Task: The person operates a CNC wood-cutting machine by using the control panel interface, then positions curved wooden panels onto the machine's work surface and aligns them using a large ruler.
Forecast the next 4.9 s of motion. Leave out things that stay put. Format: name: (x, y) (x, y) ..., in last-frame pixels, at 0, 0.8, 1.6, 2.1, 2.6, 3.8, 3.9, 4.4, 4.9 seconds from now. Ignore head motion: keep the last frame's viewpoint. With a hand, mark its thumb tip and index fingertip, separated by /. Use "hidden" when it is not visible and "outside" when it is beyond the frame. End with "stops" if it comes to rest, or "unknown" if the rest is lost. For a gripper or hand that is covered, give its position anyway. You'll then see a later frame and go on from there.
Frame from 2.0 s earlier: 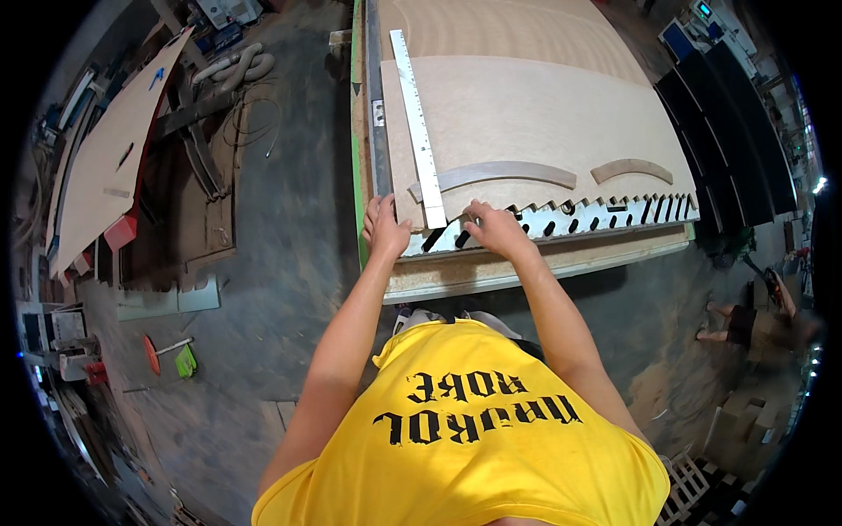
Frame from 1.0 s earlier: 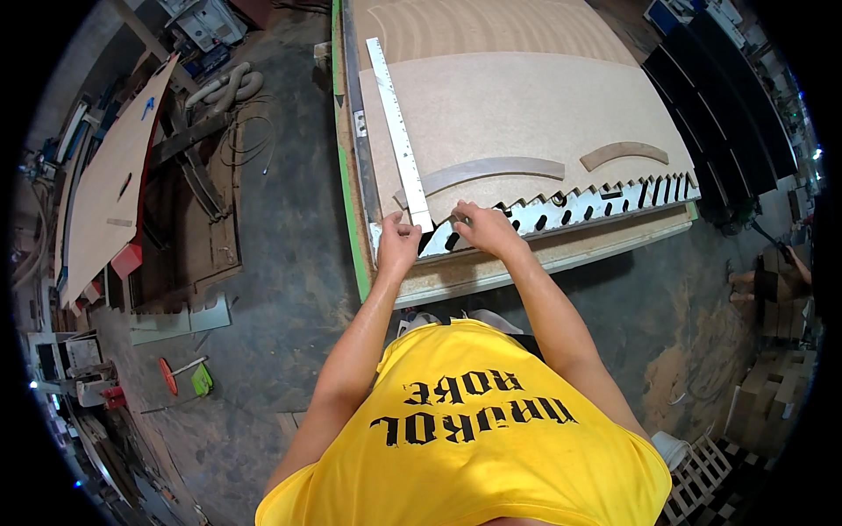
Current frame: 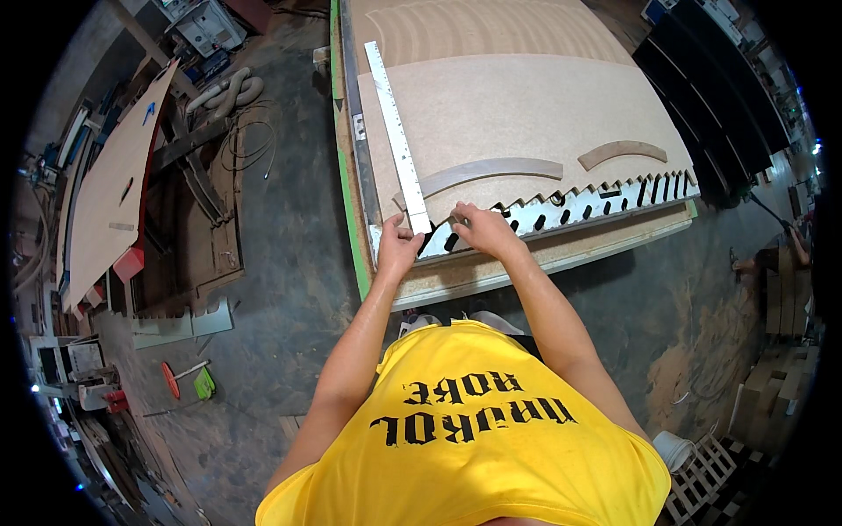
left hand: (422, 236)/(401, 216) (408, 229)/(404, 222) (400, 229)/(400, 224) (398, 231)/(392, 225) (430, 179)/(419, 160) (450, 161)/(439, 123) stops
right hand: (459, 227)/(458, 214) (495, 197)/(511, 207) (486, 195)/(495, 200) (492, 185)/(489, 192) (489, 186)/(512, 186) (504, 68)/(525, 53) (498, 84)/(515, 70) (493, 95)/(508, 80) (504, 118)/(507, 114)

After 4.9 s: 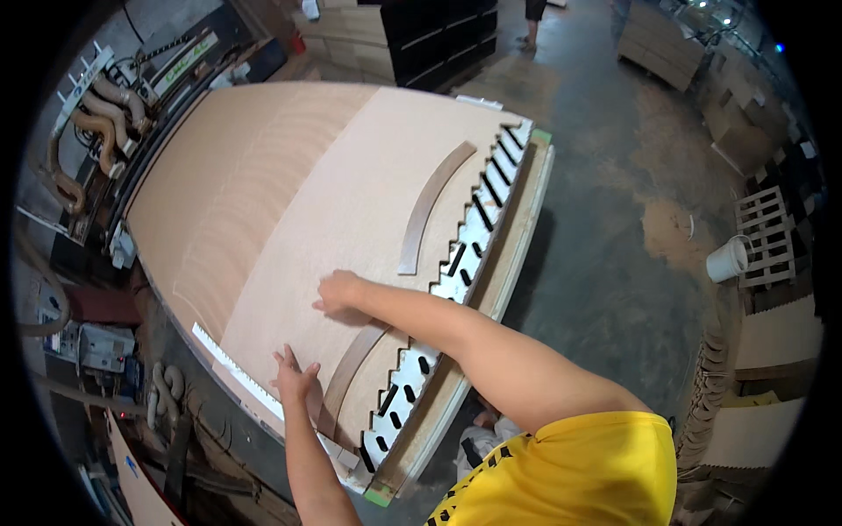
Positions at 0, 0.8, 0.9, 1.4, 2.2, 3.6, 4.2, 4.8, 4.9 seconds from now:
left hand: (322, 363)/(287, 339) (311, 338)/(300, 353) (321, 313)/(305, 328) (423, 173)/(395, 174) (485, 149)/(447, 142) (487, 156)/(447, 147) (486, 137)/(463, 138) (448, 215)/(418, 198) (446, 216)/(418, 197)
right hand: (324, 297)/(325, 283) (641, 298)/(638, 293) (644, 281)/(640, 277) (613, 194)/(607, 190) (527, 118)/(516, 115) (530, 134)/(508, 127) stops

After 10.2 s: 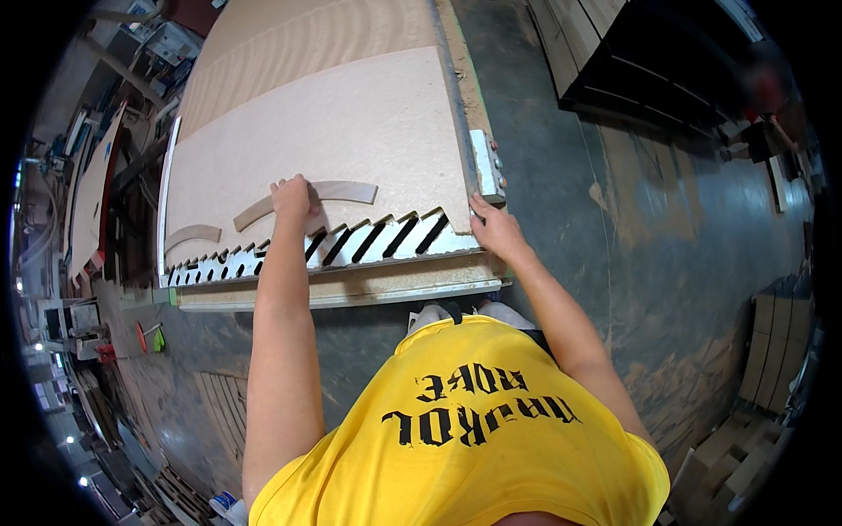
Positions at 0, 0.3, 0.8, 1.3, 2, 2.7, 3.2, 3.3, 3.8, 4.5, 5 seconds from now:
left hand: (312, 211)/(301, 189) (313, 210)/(302, 188) (316, 210)/(302, 186) (318, 209)/(303, 180) (318, 206)/(307, 182) (324, 202)/(305, 177) (279, 230)/(236, 234) (279, 230)/(240, 233) (281, 230)/(243, 236) (280, 233)/(242, 239) (283, 232)/(249, 233)
right hand: (474, 218)/(474, 200) (479, 216)/(474, 199) (482, 216)/(476, 200) (474, 218)/(476, 199) (476, 219)/(477, 200) (480, 216)/(481, 197) (435, 212)/(441, 183) (412, 209)/(420, 179) (389, 204)/(393, 181) (388, 208)/(391, 185) (392, 217)/(405, 193)

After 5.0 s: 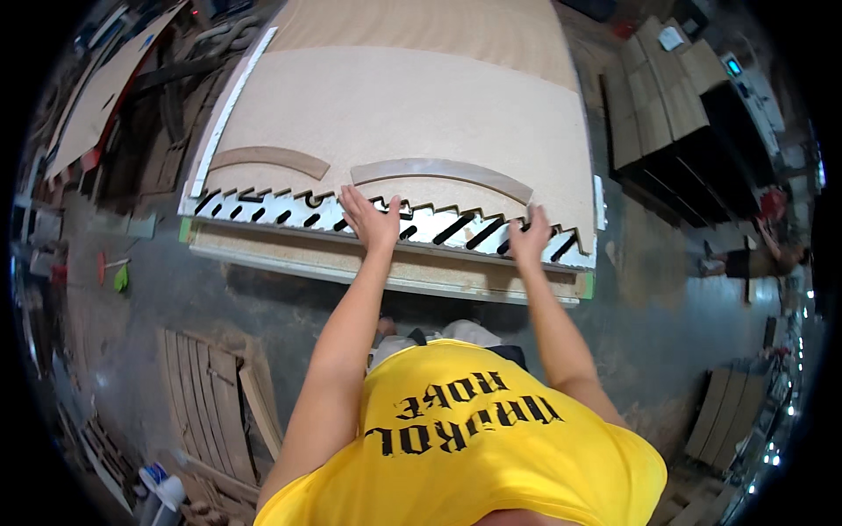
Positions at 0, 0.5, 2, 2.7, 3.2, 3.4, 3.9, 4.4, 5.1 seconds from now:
left hand: (398, 200)/(350, 186) (383, 213)/(351, 188) (376, 220)/(345, 190) (372, 191)/(349, 163) (360, 196)/(347, 178) (360, 197)/(347, 181) (352, 192)/(347, 184) (353, 204)/(346, 187) (349, 210)/(345, 182)
right hand: (514, 222)/(533, 205) (489, 240)/(505, 227) (524, 235)/(532, 222) (519, 205)/(539, 182) (523, 209)/(533, 190) stops

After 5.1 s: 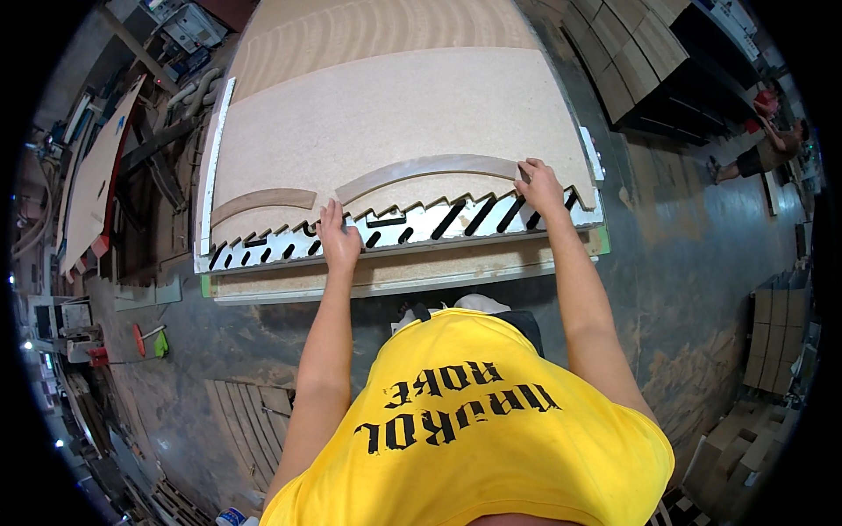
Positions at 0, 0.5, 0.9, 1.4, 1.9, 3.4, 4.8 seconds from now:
long white metal ruler: (214, 163) (214, 163) (214, 163) (217, 166) (230, 145) (251, 119) (251, 119)
curved wooden strip: (259, 199) (259, 199) (259, 199) (259, 199) (259, 199) (275, 196) (280, 194)
left hand: (349, 227)/(338, 202) (353, 229)/(340, 204) (286, 242)/(267, 226) (226, 243)/(205, 233) (243, 202)/(239, 199) (228, 252)/(220, 233) (227, 251)/(220, 233)
right hand: (519, 183)/(523, 163) (520, 182)/(523, 163) (448, 180)/(450, 161) (328, 246)/(348, 209) (330, 235)/(351, 202) (340, 235)/(347, 203) (391, 183)/(386, 170)

